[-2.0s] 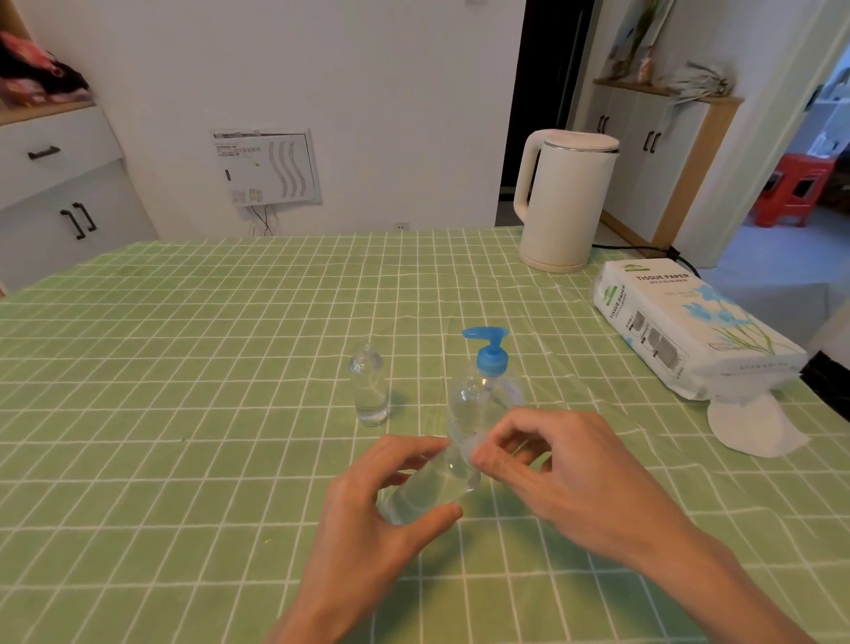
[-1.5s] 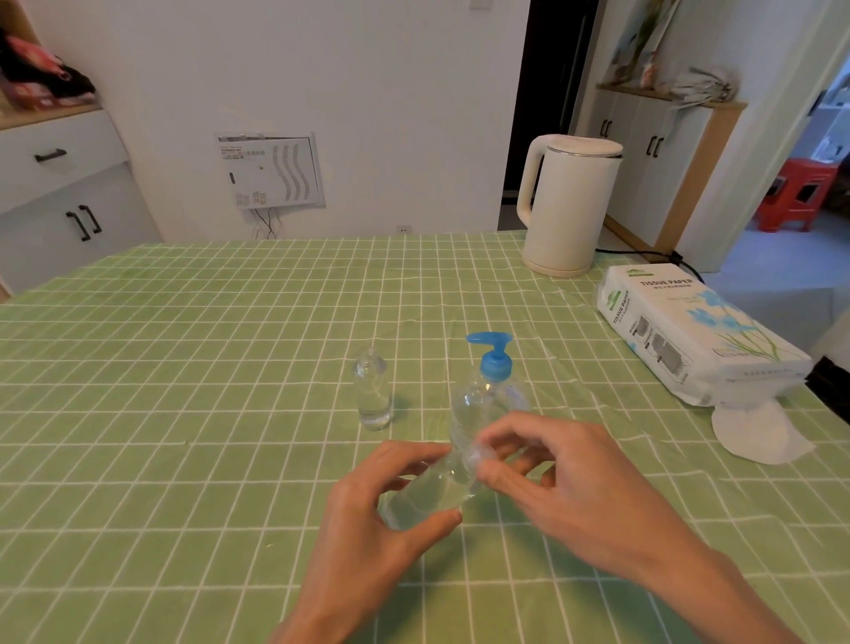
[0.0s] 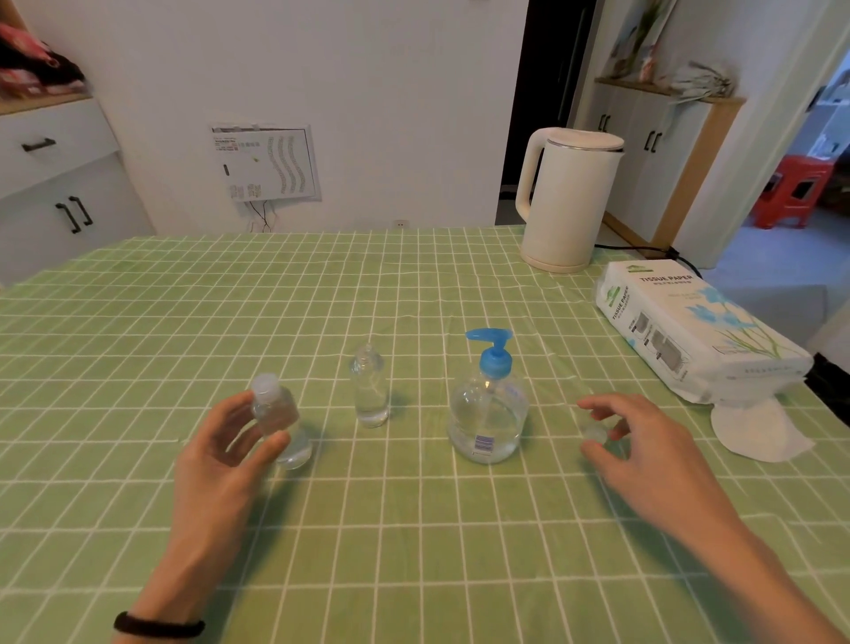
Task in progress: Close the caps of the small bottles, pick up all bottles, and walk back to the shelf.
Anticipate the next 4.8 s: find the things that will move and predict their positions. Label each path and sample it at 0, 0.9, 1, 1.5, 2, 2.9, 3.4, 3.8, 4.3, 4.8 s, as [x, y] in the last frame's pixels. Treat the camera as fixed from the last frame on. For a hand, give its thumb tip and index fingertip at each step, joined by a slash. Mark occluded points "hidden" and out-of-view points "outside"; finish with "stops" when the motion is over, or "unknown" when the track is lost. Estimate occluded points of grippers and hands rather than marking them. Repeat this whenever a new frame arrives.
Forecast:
small clear bottle: [371, 388] [371, 388] [371, 388] [378, 392] [425, 494] [423, 516] [425, 514] [420, 515] stops
small translucent bottle cap: [595, 432] [591, 444] [590, 445] [583, 440] [512, 481] [482, 481] [479, 482] [473, 481] stops
left hand: [285, 442]/[268, 391] [398, 426]/[345, 378] [394, 408]/[344, 368] [393, 404]/[379, 379] [452, 522]/[434, 465] [452, 543]/[443, 488] [448, 543]/[442, 492] [452, 543]/[442, 490] [448, 543]/[437, 487] [442, 542]/[430, 488]
right hand: [576, 443]/[573, 397] [579, 454]/[580, 432] [573, 456]/[575, 433] [567, 440]/[555, 416] [500, 483]/[500, 466] [469, 503]/[466, 471] [475, 481]/[469, 484] [474, 487]/[468, 462] [467, 504]/[452, 454] [459, 510]/[448, 459]

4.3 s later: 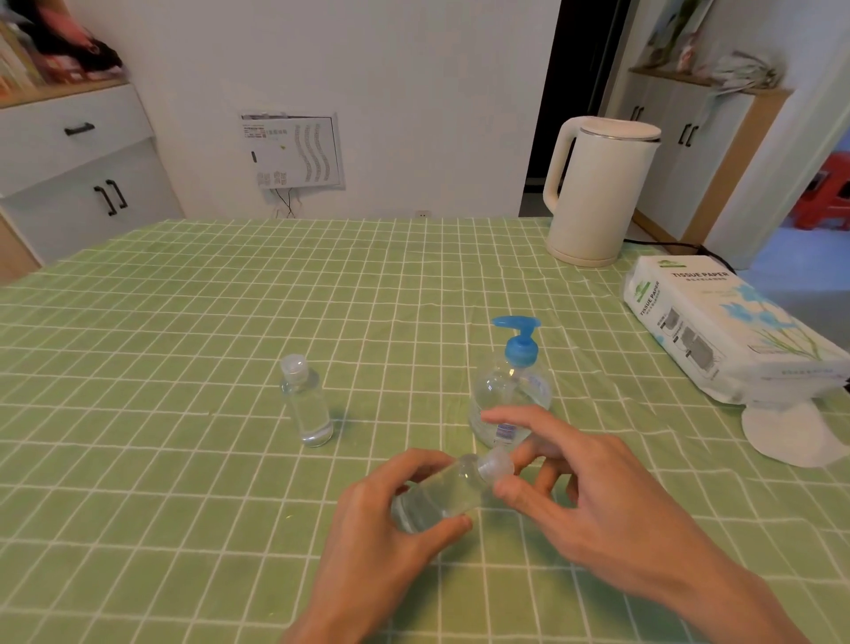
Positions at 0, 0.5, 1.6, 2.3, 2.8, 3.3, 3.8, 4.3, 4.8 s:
small clear bottle: [308, 402] [308, 402] [308, 402] [313, 395] [309, 421] outside hidden outside hidden
small clear bottle: [441, 494] [440, 493] [275, 465] [283, 422] [266, 439] outside hidden outside hidden
small translucent bottle cap: [295, 367] [295, 367] [295, 367] [303, 364] [296, 379] outside hidden outside hidden
small translucent bottle cap: [495, 465] [493, 466] [267, 432] [274, 392] [253, 401] outside hidden outside hidden
clear bottle with blue pump: [511, 396] [511, 396] [511, 396] [511, 396] [487, 412] [250, 571] outside outside outside
left hand: [468, 525]/[459, 470] [463, 524]/[452, 471] [306, 498]/[285, 447] [338, 436]/[328, 392] [328, 447]/[313, 421] outside outside outside unknown
right hand: [492, 486]/[477, 437] [483, 492]/[473, 442] [518, 479]/[514, 467] [475, 444]/[522, 356] [457, 468]/[491, 386] outside/[233, 512] outside outside unknown

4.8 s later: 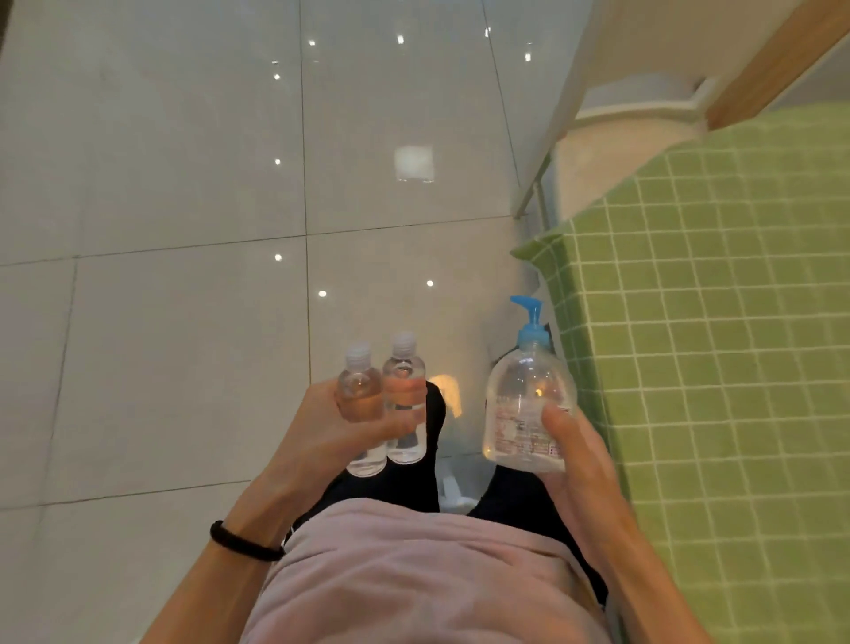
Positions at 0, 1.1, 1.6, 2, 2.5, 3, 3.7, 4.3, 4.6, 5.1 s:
small clear bottle: [405, 401] outside outside outside outside outside outside outside outside outside
small clear bottle: [361, 412] outside outside outside outside outside outside outside outside outside
small translucent bottle cap: [404, 344] outside outside outside outside outside outside outside outside outside
small translucent bottle cap: [357, 355] outside outside outside outside outside outside outside outside outside
clear bottle with blue pump: [529, 402] outside outside outside outside outside outside outside outside outside
left hand: [416, 423]/[411, 394] outside/[359, 15] outside outside outside outside outside outside outside outside
right hand: [539, 411]/[513, 383] outside/[550, 39] outside outside outside outside outside outside outside outside

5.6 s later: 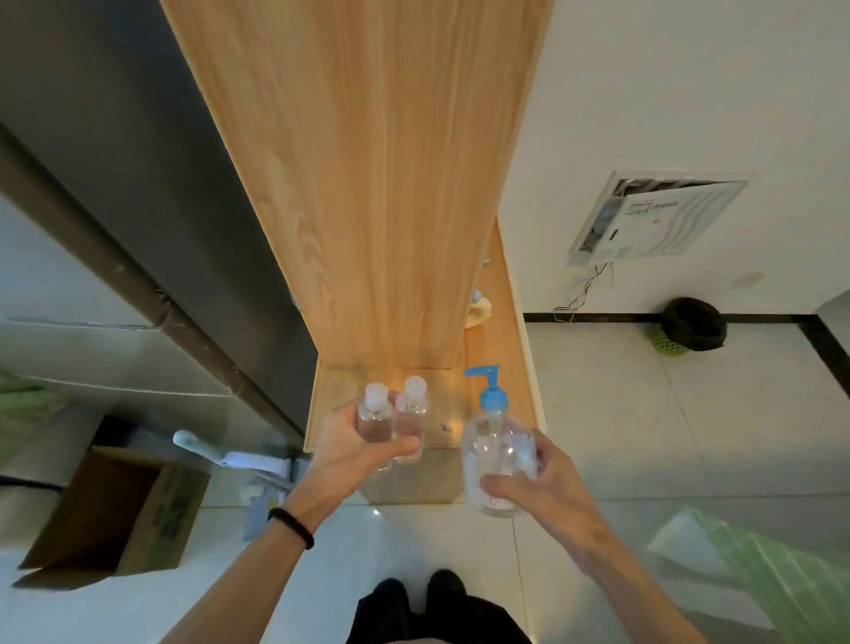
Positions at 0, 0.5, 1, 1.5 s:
small clear bottle: [410, 421] [422, 378] [412, 381] [403, 373]
small clear bottle: [376, 428] [389, 379] [381, 382] [371, 374]
small translucent bottle cap: [414, 388] [426, 364] [414, 370] [401, 360]
small translucent bottle cap: [376, 394] [390, 364] [379, 372] [368, 363]
clear bottle with blue pump: [498, 455] [479, 388] [477, 383] [477, 380]
left hand: [417, 447]/[404, 406] [426, 404]/[413, 365] [417, 406]/[410, 373] [401, 398]/[398, 366]
right hand: [485, 493]/[489, 437] [460, 424]/[481, 358] [461, 423]/[477, 355] [458, 420]/[475, 348]

